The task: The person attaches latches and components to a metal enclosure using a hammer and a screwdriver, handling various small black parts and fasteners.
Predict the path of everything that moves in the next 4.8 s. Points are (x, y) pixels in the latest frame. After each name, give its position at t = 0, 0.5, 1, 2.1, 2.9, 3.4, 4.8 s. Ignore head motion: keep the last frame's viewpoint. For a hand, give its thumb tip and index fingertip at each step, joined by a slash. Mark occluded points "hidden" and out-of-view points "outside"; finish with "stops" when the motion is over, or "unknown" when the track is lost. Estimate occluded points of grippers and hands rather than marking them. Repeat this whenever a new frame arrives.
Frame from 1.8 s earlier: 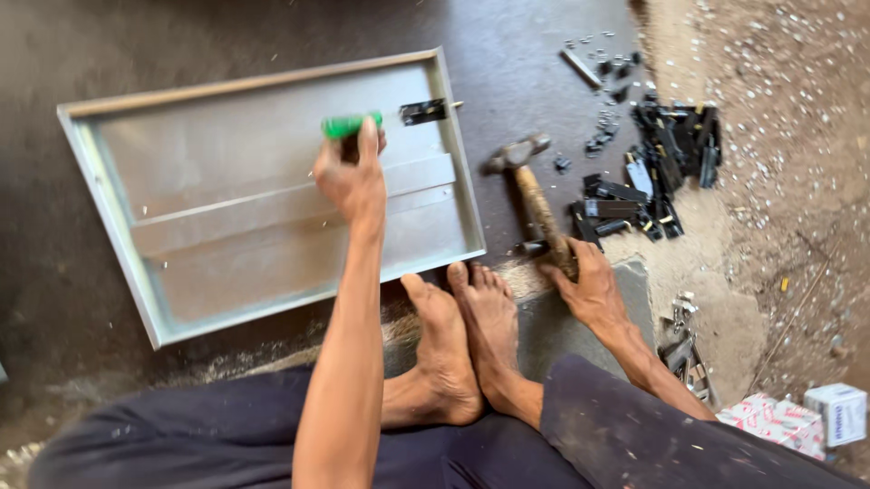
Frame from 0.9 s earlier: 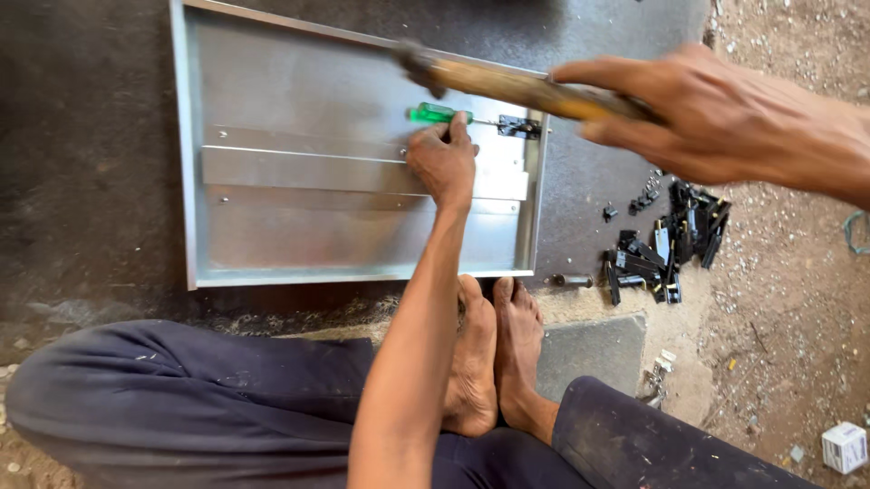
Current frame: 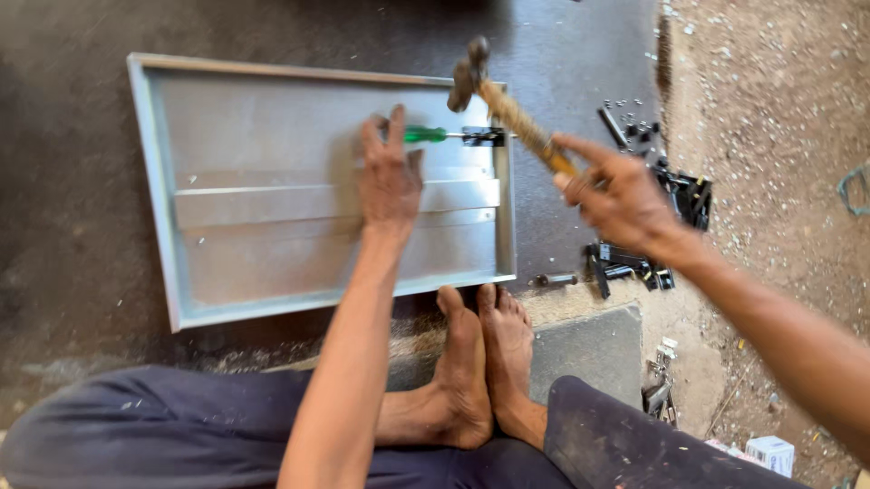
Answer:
silver sheet metal panel: (326, 190) (326, 190) (326, 190) (326, 190) (326, 190) (326, 190) (369, 192)
wooden-handled hammer: (517, 122) (520, 154) (519, 160) (598, 259) (570, 192) (557, 217) (585, 208)
green-handled screwdriver: (428, 134) (423, 130) (424, 131) (605, 275) stops
black latch with brass pin: (483, 136) (483, 136) (483, 136) (483, 136) (483, 136) (483, 136) (535, 108)
left hand: (418, 152)/(403, 112) (409, 136)/(404, 121) (409, 137)/(407, 122) (499, 157)/(453, 132) (466, 136)/(464, 124) (473, 137)/(469, 133) (465, 284)/(436, 242)
right hand: (560, 183)/(555, 138) (537, 211)/(546, 179) (537, 212)/(545, 178) (612, 308)/(627, 284) (589, 242)/(594, 211) (578, 255)/(573, 229) (566, 218)/(568, 198)

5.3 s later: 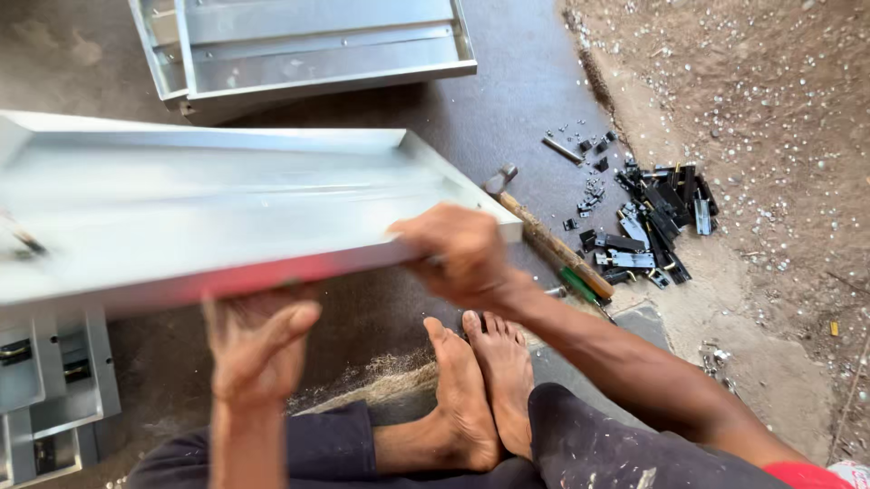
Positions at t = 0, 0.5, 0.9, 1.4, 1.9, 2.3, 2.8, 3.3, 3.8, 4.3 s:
silver sheet metal panel: (231, 211) (330, 213) stops
wooden-handled hammer: (544, 234) (544, 234) (544, 234) (544, 234) (544, 234) (544, 234) (544, 234) (544, 234) (544, 234) (514, 216)
black latch with brass pin: (24, 244) (264, 268) stops
black latch with brass pin: hidden hidden hidden (498, 236) (501, 246) (504, 236) (427, 231) (427, 223) (444, 209) (441, 214)
left hand: (294, 315)/(236, 245) (439, 283)/(420, 271) (425, 275)/(417, 259) (512, 262)/(514, 249) (484, 240)/(501, 234) (474, 236)/(484, 233) (418, 244)/(417, 235) (420, 246)/(416, 231) (441, 232)/(436, 220) (445, 237)/(434, 225)
right hand: (401, 249)/(405, 247) (489, 293)/(483, 284) (632, 261)/(629, 225) (598, 251)/(604, 245) (614, 194)/(620, 194) (618, 206)/(618, 201) (470, 231)/(463, 224) (441, 245)/(453, 243) (478, 237)/(487, 223) (563, 289)/(572, 296)

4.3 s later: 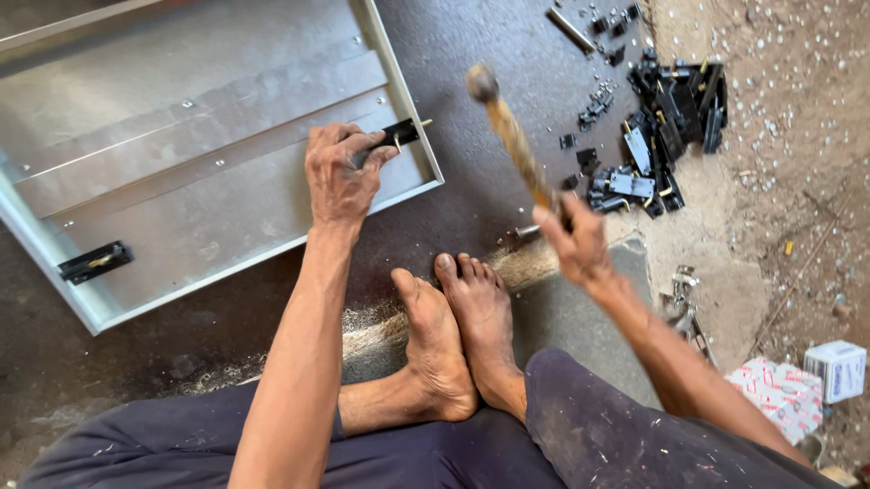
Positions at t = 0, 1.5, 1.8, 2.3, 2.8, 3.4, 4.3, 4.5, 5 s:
wooden-handled hammer: (519, 152) (577, 215) (527, 200) (525, 212) (530, 187) (537, 156) (589, 182) (539, 187) (494, 181)
long steel rod punch: (571, 30) (478, 12) (352, 139) (280, 132) (404, 113) (413, 110) (538, 11) stops
short thick steel punch: (526, 232) (526, 232) (526, 232) (526, 232) (526, 232) (526, 232) (445, 130) (402, 120) (409, 130)
left hand: (394, 150)/(379, 133) (471, 51)/(476, 21) (381, 153)/(357, 138) (333, 124)/(315, 119) (402, 122)/(410, 99) (408, 122)/(418, 102) (446, 165)/(458, 135) (394, 130)/(403, 100) (397, 128)/(403, 107)
right hand: (540, 215)/(547, 221) (587, 270)/(581, 295) (550, 253)/(552, 282) (547, 263)/(552, 292) (558, 246)/(558, 272) (558, 230)/(554, 240) (612, 248)/(607, 279) (565, 246)/(565, 278) (536, 228)/(536, 250)

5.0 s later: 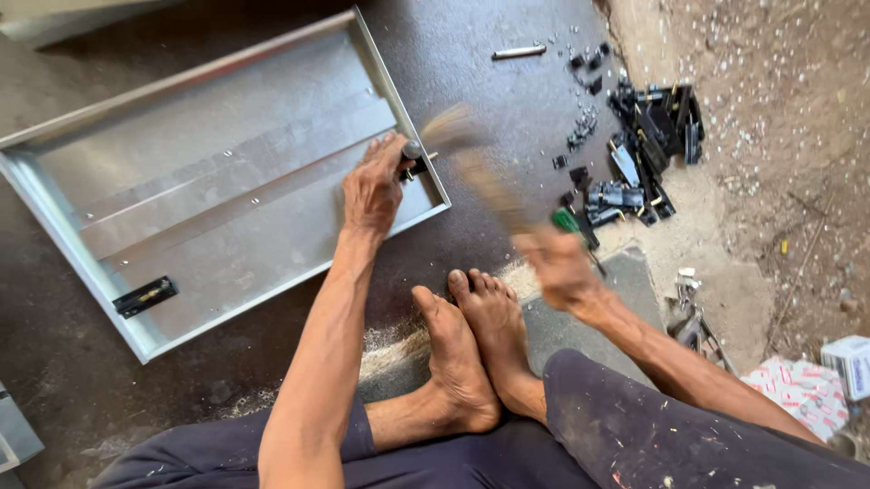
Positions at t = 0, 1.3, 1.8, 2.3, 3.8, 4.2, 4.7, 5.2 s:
silver sheet metal panel: (228, 183) (228, 183) (228, 183) (209, 175) (242, 176) stops
wooden-handled hammer: (492, 190) (553, 218) (553, 218) (553, 218) (475, 203) (485, 190) (488, 195) (474, 197)
short thick steel punch: (411, 152) (541, 223) stops
black latch with brass pin: (144, 296) (144, 296) (144, 296) (57, 302) (178, 299) stops
black latch with brass pin: (412, 167) (412, 167) (412, 167) (408, 87) (399, 146) stops
left hand: (399, 151)/(403, 133) (445, 208)/(393, 152) (439, 222)/(388, 159) (390, 180)/(362, 176) (415, 217)/(402, 217) (416, 217)/(405, 214) stops
right hand: (533, 227)/(537, 249) (583, 94)/(588, 91) (571, 150)/(565, 148) (405, 179)/(406, 160) (503, 247)/(512, 265) (510, 244)/(520, 263) (516, 246)/(524, 271) (504, 242)/(517, 262)

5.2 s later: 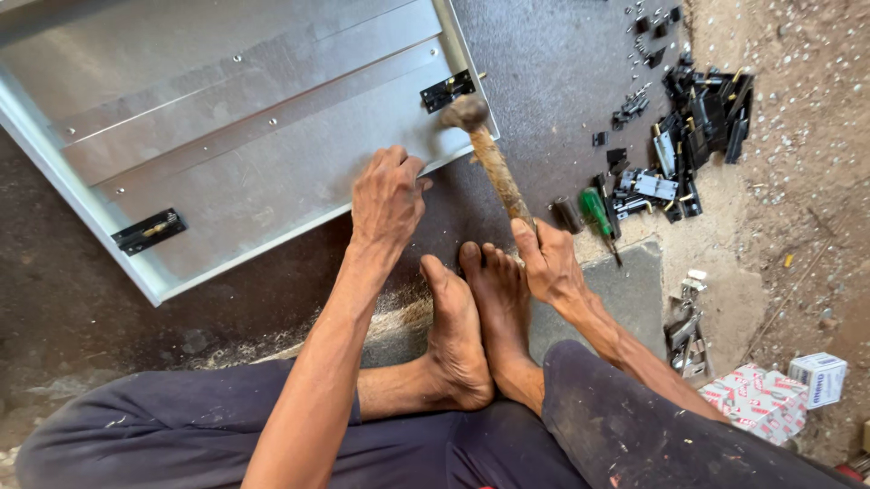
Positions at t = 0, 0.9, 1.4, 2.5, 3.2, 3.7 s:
silver sheet metal panel: (254, 92) (254, 92) (254, 92) (254, 92) (218, 142) hidden
wooden-handled hammer: (496, 170) (507, 162) (492, 170) (558, 178) (534, 164) (534, 164)
black latch with brass pin: (148, 231) (148, 231) (148, 231) (148, 231) (38, 237) hidden
black latch with brass pin: (447, 91) (447, 91) (447, 91) (447, 91) (414, 203) hidden
left hand: (427, 180)/(416, 172) (410, 88)/(378, 63) (413, 86)/(388, 50) (423, 103)/(391, 86) (269, 227)/(293, 227) outside
right hand: (519, 223)/(526, 246) (525, 227)/(515, 234) (515, 223)/(522, 248) (568, 226)/(572, 245) (419, 247)/(396, 230) unknown

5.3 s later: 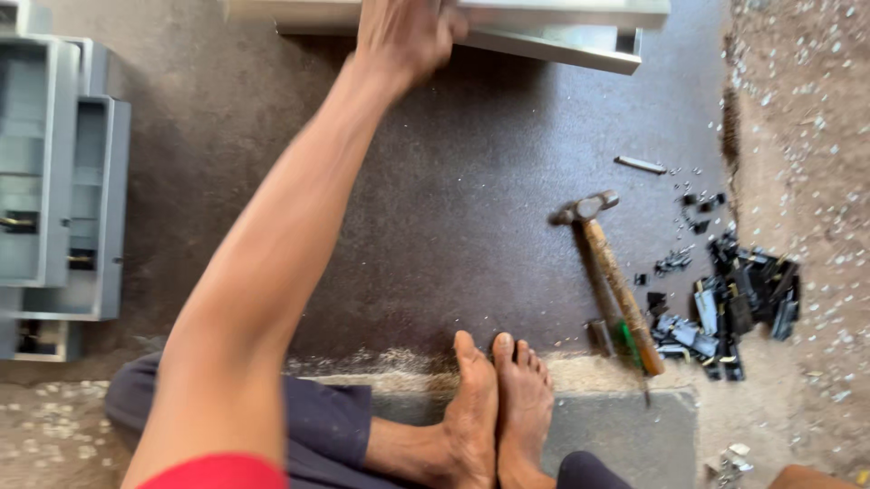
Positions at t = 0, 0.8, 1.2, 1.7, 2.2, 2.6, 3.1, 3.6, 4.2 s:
shiny sheet metal panel: (476, 8) (357, 266) (401, 267) (401, 267) (401, 267) (401, 267) (361, 273) (336, 288) (336, 288)
wooden-handled hammer: (610, 272) (610, 272) (610, 272) (610, 272) (610, 272) (610, 272) (610, 272) (610, 272) (553, 259)
black latch with brass pin: hidden hidden (490, 332) (441, 233) (448, 228) (466, 226) (478, 222) (482, 216) (491, 224)
left hand: (455, 41)/(447, 44) (407, 356)/(398, 348) (519, 337)/(518, 329) (451, 250)/(451, 219) (443, 234)/(446, 206) (457, 235)/(459, 217) (468, 232)/(465, 214) (473, 231)/(465, 213) (482, 232)/(479, 225)
right hand: (496, 332)/(503, 301) (601, 334)/(614, 324) (707, 318)/(715, 315) (650, 218)/(658, 209) (578, 235)/(577, 229) (507, 217)/(503, 202) (496, 233)/(506, 229) (570, 361)/(607, 335) (569, 321)/(573, 339)

